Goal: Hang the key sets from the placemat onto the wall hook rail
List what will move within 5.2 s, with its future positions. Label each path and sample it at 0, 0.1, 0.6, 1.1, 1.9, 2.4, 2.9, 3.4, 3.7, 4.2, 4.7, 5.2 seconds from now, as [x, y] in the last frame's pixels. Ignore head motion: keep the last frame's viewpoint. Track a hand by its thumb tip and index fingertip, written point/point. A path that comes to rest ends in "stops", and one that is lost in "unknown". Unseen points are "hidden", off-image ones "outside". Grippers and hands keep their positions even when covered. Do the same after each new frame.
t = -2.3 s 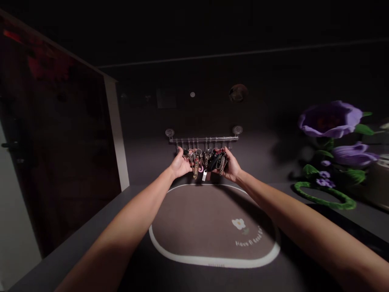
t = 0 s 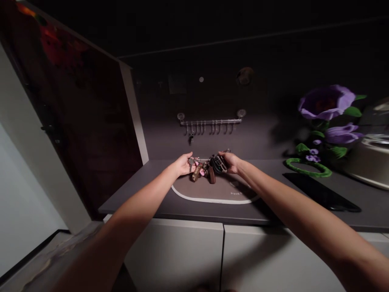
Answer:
key set with pink loop: [197, 166] [195, 171] [195, 175] stops
key set with brown and gold strap: [196, 173] [193, 176] [189, 179] stops
bunch of keys with dark fobs and red tassel: [218, 166] [219, 170] [218, 174] stops
left hand: [193, 153]/[197, 157] [192, 157]/[194, 161] [193, 155]/[189, 152] [195, 131]/[194, 133] [199, 155]/[191, 160] [182, 156]/[181, 176] [184, 151]/[188, 163] [180, 156]/[182, 157] [182, 162]/[183, 163] [181, 163]/[183, 164] [181, 158]/[184, 161] [181, 157]/[184, 158]

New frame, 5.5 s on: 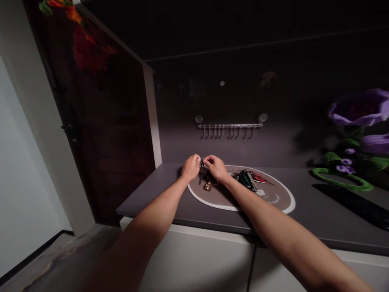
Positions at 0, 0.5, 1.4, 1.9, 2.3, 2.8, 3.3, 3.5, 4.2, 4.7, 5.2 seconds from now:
small black-headed key set: [202, 169] [205, 144] [201, 140] [202, 143] stops
key set with pink loop: [214, 181] [214, 181] [214, 181] [214, 181] [214, 181] [214, 181] [214, 181] [202, 174] [203, 173] stops
left hand: [199, 159]/[201, 160] [196, 157]/[197, 160] [197, 158]/[198, 161] [198, 159]/[199, 162] [199, 161]/[200, 163] [200, 168]/[201, 169] [202, 171]/[200, 173] [202, 170]/[201, 172] [203, 164]/[202, 165] [200, 159]/[200, 159] [202, 157]/[200, 158]
right hand: [205, 160]/[204, 162] [207, 142]/[207, 142] [205, 137]/[204, 136] [205, 141]/[204, 140] [207, 145]/[207, 144] [209, 164]/[208, 163] [208, 170]/[207, 171] [208, 171]/[206, 171] [209, 168]/[207, 168] [210, 167]/[207, 166] [205, 162]/[204, 162]

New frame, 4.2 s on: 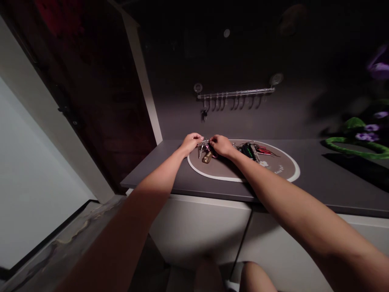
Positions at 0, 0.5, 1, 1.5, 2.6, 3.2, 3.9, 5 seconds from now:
key set with pink loop: [204, 147] [204, 144] [205, 144] [204, 142] [209, 112] [208, 115] [212, 120] [214, 120]
left hand: [204, 138]/[203, 140] [200, 133]/[200, 134] [202, 131]/[200, 132] [202, 129]/[201, 130] [205, 137]/[207, 140] [206, 138]/[207, 141] [206, 139]/[207, 141] [207, 148]/[211, 147]
right hand: [211, 142]/[209, 142] [211, 141]/[209, 141] [206, 136]/[205, 136] [205, 132]/[206, 134] [214, 105]/[214, 104] [213, 108]/[212, 107] [214, 114]/[213, 113] [215, 146]/[212, 145]

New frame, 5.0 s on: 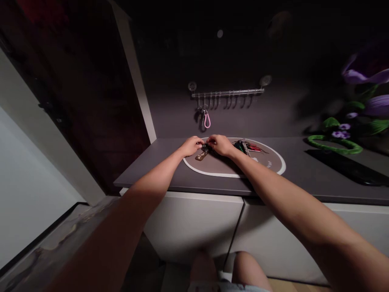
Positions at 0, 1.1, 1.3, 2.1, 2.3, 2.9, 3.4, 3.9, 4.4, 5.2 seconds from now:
small silver key set: [205, 147] [201, 141] [202, 139] [206, 139] [207, 138] [212, 118] [212, 110] stops
left hand: [201, 146]/[205, 145] [201, 135]/[200, 135] [202, 133]/[201, 133] [204, 133]/[203, 134] [205, 132]/[204, 135] [202, 136]/[205, 140] [202, 137]/[204, 140] [202, 136]/[204, 140] [202, 138]/[203, 140] [204, 141]/[207, 141]
right hand: [209, 144]/[206, 143] [206, 142]/[205, 142] [204, 138]/[204, 139] [207, 134]/[207, 136] [208, 132]/[210, 134] [214, 115]/[215, 115] [213, 103]/[214, 103] [212, 107]/[213, 106] [213, 112]/[213, 110] [214, 139]/[213, 139]

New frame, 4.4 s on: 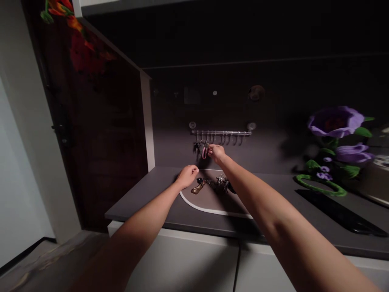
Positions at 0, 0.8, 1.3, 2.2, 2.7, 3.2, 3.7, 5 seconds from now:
key with round black head: [199, 180] [199, 180] [199, 180] [204, 175] [205, 174] [208, 172] [212, 165] [211, 143]
left hand: [198, 170]/[199, 172] [200, 173]/[202, 174] [196, 180]/[200, 180] [204, 172]/[203, 171] [206, 170]/[204, 169] [206, 168]/[206, 168] [207, 171]/[206, 173] [206, 171]/[206, 174]
right hand: [209, 147]/[209, 146] [209, 172]/[208, 172] [206, 179]/[204, 179] [207, 174]/[205, 174] [207, 171]/[207, 171] [210, 168]/[211, 169] [213, 161]/[215, 163] [214, 141]/[214, 140]

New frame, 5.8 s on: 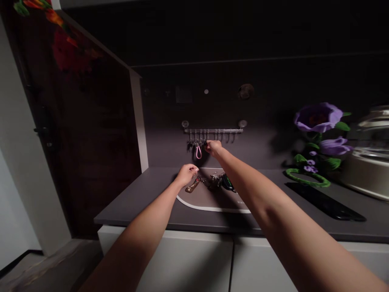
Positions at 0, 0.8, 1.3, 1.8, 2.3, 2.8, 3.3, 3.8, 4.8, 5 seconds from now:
key set with brown and gold strap: [193, 186] [193, 186] [193, 186] [193, 186] [189, 187] [192, 182] [191, 183] [193, 180] [206, 151] [205, 151]
left hand: [198, 169]/[199, 172] [199, 171]/[200, 172] [200, 177]/[200, 177] [200, 182]/[200, 178] [198, 177]/[199, 171] [199, 171]/[201, 163] [200, 172]/[201, 163] [202, 168]/[201, 164] [199, 165]/[199, 169] [199, 167]/[200, 172]
right hand: [206, 143]/[207, 141] [208, 153]/[208, 150] [206, 172]/[205, 171] [206, 174]/[203, 172] [206, 173]/[203, 172] [203, 169]/[202, 170] [203, 168]/[204, 169] [205, 164]/[206, 166] [212, 142]/[213, 143] [212, 140]/[212, 139]

